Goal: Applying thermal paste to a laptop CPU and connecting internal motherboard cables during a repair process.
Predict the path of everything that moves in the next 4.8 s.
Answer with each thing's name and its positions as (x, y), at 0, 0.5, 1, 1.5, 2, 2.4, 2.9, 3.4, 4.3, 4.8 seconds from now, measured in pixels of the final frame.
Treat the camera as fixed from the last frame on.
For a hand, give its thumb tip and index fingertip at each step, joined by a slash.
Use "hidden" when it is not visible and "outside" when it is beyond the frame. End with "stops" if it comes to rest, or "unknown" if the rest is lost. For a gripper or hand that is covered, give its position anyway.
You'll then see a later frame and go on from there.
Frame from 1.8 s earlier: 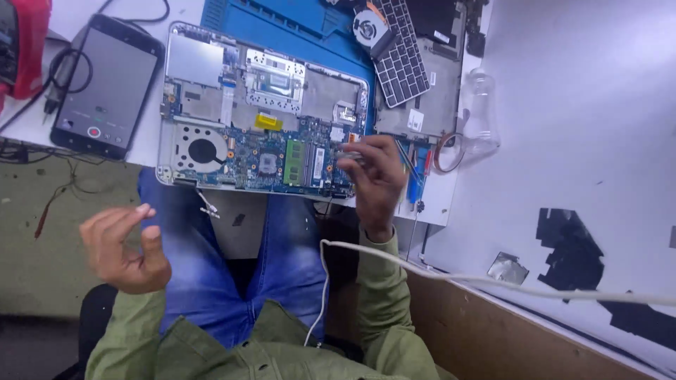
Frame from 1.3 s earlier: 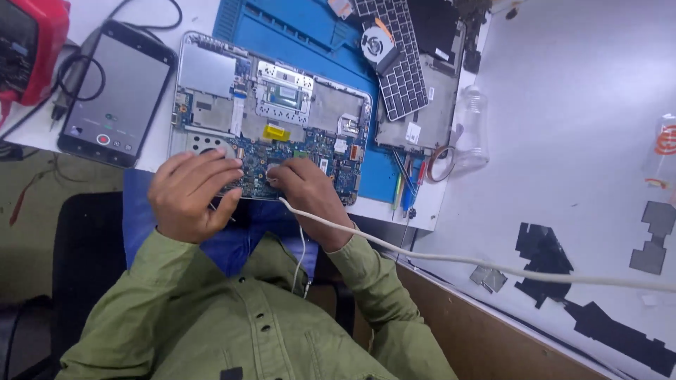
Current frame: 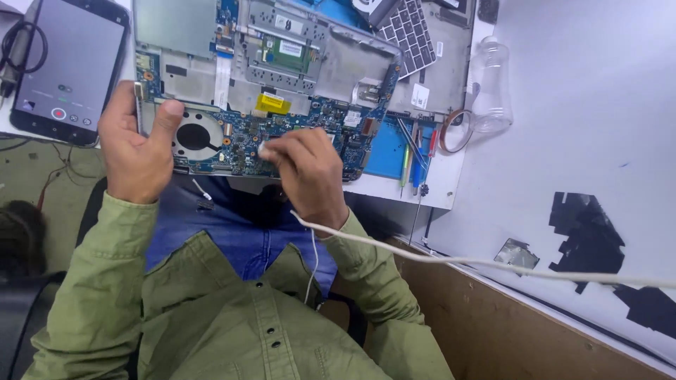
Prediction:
open laptop chassis with motherboard: (262, 84) (272, 104) (265, 97) (261, 100) (259, 92) (263, 96) (246, 97) (242, 100) (252, 98) (234, 88)
crumpled white tissue wad: (265, 151) (264, 149) (270, 137) (267, 154) (267, 136) (266, 142) (265, 159) (258, 189) (266, 157) (321, 187)
left hand: (177, 96)/(169, 77) (177, 103)/(168, 111) (171, 96)/(163, 92) (172, 104)/(162, 102) (174, 92)/(165, 85) (171, 91)/(158, 93) (175, 101)/(157, 81) (179, 102)/(160, 81) (183, 98)/(164, 103) (172, 101)/(159, 96)
right hand: (262, 154)/(267, 150) (256, 152)/(265, 152) (263, 142)/(273, 149) (263, 156)/(272, 163) (260, 144)/(271, 153) (267, 136)/(276, 144) (260, 157)/(269, 158) (256, 188)/(251, 187) (263, 155)/(271, 155) (321, 196)/(320, 191)

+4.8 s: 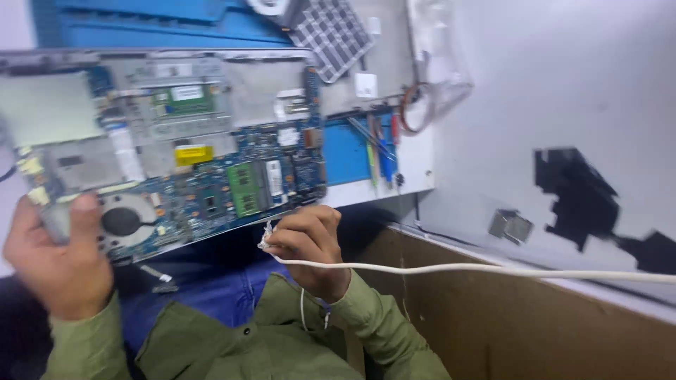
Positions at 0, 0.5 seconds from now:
crumpled white tissue wad: (267, 240) (419, 193)
left hand: (88, 195)/(78, 191) (66, 198)/(60, 192)
right hand: (268, 251)/(269, 243) (422, 190)/(427, 183)

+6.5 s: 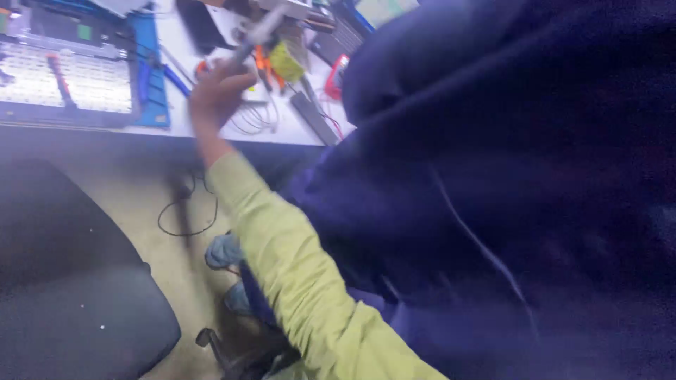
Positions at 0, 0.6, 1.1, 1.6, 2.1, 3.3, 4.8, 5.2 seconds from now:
thermal paste syringe: (251, 40) (394, 266) outside outside outside outside outside outside
small blue syringe cap: hidden hidden outside outside (464, 359) (464, 356) stops
left hand: (315, 336)/(310, 339) outside outside outside (464, 360)/(467, 358) (472, 361)/(463, 353) (472, 363)/(466, 354) (469, 355)/(466, 349)
right hand: (234, 58)/(240, 69) outside outside outside outside outside outside outside

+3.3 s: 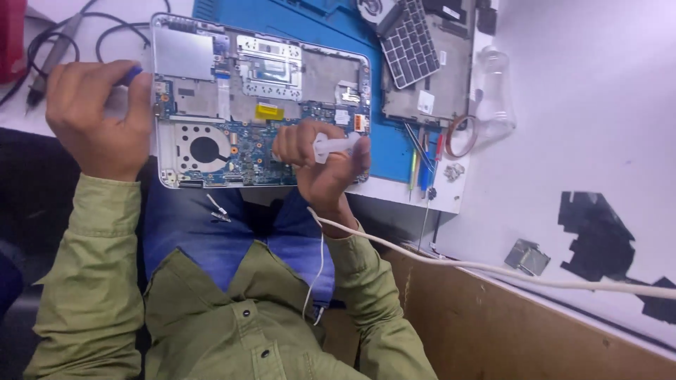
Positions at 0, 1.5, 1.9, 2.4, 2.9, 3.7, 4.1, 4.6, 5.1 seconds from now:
thermal paste syringe: (322, 148) (310, 134) (313, 133) (321, 131) (324, 126) (329, 132) (336, 136) (333, 144) (324, 137)
left hand: (148, 66)/(132, 67) (147, 71)/(134, 62) (130, 63)/(123, 56) (134, 71)/(124, 54) (137, 67)/(124, 53) (131, 71)/(120, 56) (125, 75)/(123, 66) (143, 94)/(140, 86) (141, 92)/(140, 84)
right hand: (366, 139)/(309, 163) (368, 121)/(313, 151) (373, 121)/(317, 149) (382, 114)/(327, 146) (384, 107)/(329, 141) (390, 110)/(336, 145) (396, 114)/(341, 149) (386, 120)/(332, 158) (382, 110)/(327, 151)

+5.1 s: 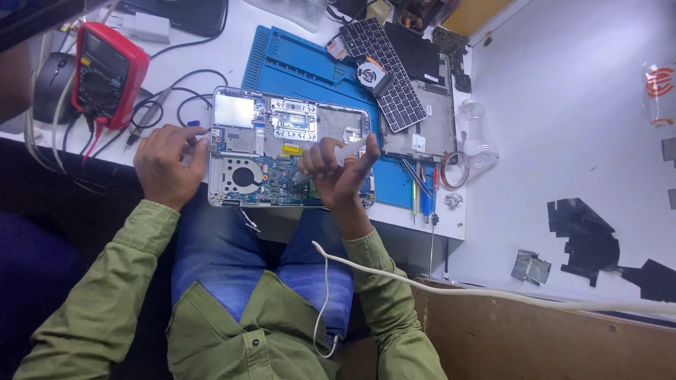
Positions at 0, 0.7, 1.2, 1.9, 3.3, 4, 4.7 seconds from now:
thermal paste syringe: (333, 159) (337, 156) (335, 156) (344, 148) (311, 124) (311, 123) (304, 109)
small blue syringe cap: (193, 123) (193, 123) (193, 123) (193, 123) (265, 130) (267, 131) (255, 129)
left hand: (203, 138)/(203, 132) (204, 140)/(206, 135) (204, 140)/(206, 135) (199, 139)/(200, 133) (265, 134)/(263, 123) (265, 131)/(266, 123) (269, 162)/(239, 105)
right hand: (375, 137)/(336, 170) (374, 136)/(336, 168) (372, 137)/(335, 168) (398, 132)/(353, 157) (333, 117)/(308, 113) (330, 118)/(308, 111) (310, 101)/(294, 110)

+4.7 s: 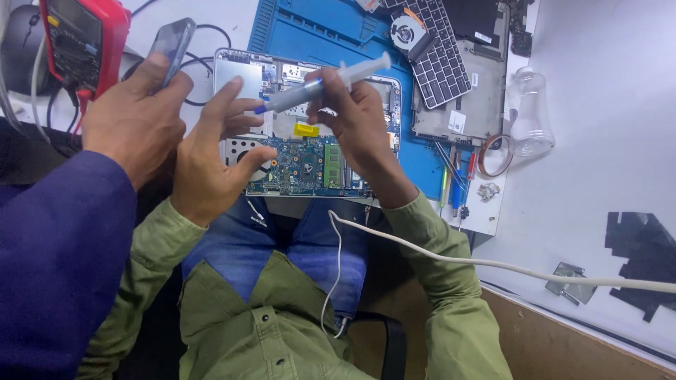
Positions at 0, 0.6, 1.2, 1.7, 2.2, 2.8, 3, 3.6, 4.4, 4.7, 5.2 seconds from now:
thermal paste syringe: (320, 85) (296, 13) hidden hidden hidden hidden hidden hidden hidden hidden hidden
small blue syringe cap: (260, 110) (254, 24) hidden hidden hidden hidden hidden hidden hidden hidden hidden
internal cable with black connector: (258, 220) (260, 219) (267, 191) (270, 187) (265, 184) (266, 183) (266, 183) (268, 185) (265, 187) stops
left hand: (275, 156)/(237, 84) (256, 200)/(267, 199) (262, 197)/(258, 195) (260, 187)/(263, 193) (265, 182)/(262, 187) (266, 183)/(265, 185) (264, 182)/(263, 185) (263, 185)/(263, 187) (256, 186)/(258, 184) (255, 183)/(259, 181) (259, 194)/(251, 175)
right hand: (329, 76)/(309, 86) outside (395, 286)/(395, 280) (277, 194)/(278, 179) (278, 191)/(273, 182) (278, 193)/(271, 182) (278, 196)/(271, 184) (279, 197)/(272, 183) (277, 193)/(271, 186) stops

